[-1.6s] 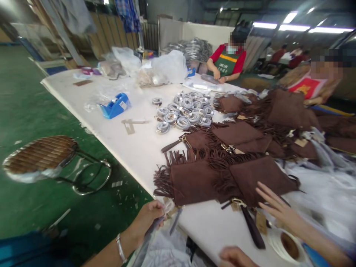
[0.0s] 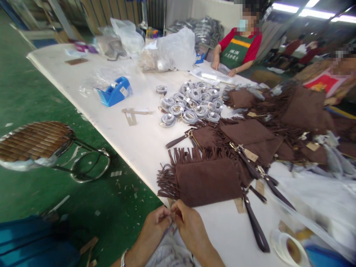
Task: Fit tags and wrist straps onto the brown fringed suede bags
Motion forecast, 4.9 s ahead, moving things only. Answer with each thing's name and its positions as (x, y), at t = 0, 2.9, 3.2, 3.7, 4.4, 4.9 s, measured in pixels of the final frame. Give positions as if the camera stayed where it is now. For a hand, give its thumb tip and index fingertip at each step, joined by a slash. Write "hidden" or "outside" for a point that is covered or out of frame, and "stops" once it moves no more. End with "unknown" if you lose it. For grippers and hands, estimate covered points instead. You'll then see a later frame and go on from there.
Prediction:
strap in clear plastic sleeve: (169, 230) (170, 227) (164, 237) (165, 233) (163, 240) (160, 248)
left hand: (172, 220)/(174, 220) (173, 218)/(169, 222) (170, 219)/(168, 221) (173, 221)/(171, 221) (169, 224)/(167, 230) (176, 229)/(173, 234)
right hand: (178, 216)/(173, 214) (174, 220)/(172, 221) (172, 231)/(172, 225) (171, 227)/(167, 225) (170, 231)/(171, 230) (167, 231)/(170, 233)

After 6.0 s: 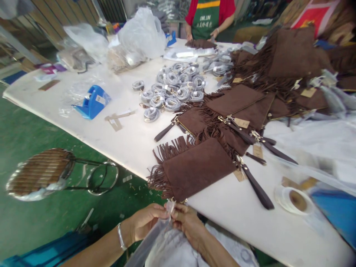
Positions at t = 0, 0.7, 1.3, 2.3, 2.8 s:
strap in clear plastic sleeve: (156, 231) (158, 236) (163, 234) (159, 233) (150, 245)
left hand: (170, 215)/(170, 220) (172, 214)/(175, 212) (170, 216)/(169, 220) (169, 215)/(168, 217) (159, 247)/(160, 249)

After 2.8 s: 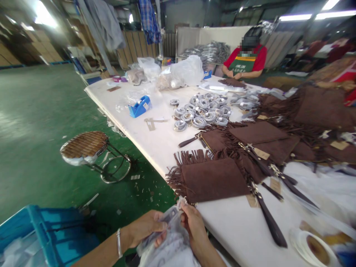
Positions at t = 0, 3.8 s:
brown fringed suede bag: (213, 179) (248, 135)
left hand: (170, 225)/(168, 231) (227, 156)/(225, 151)
right hand: (181, 202)/(181, 210) (269, 125)/(271, 131)

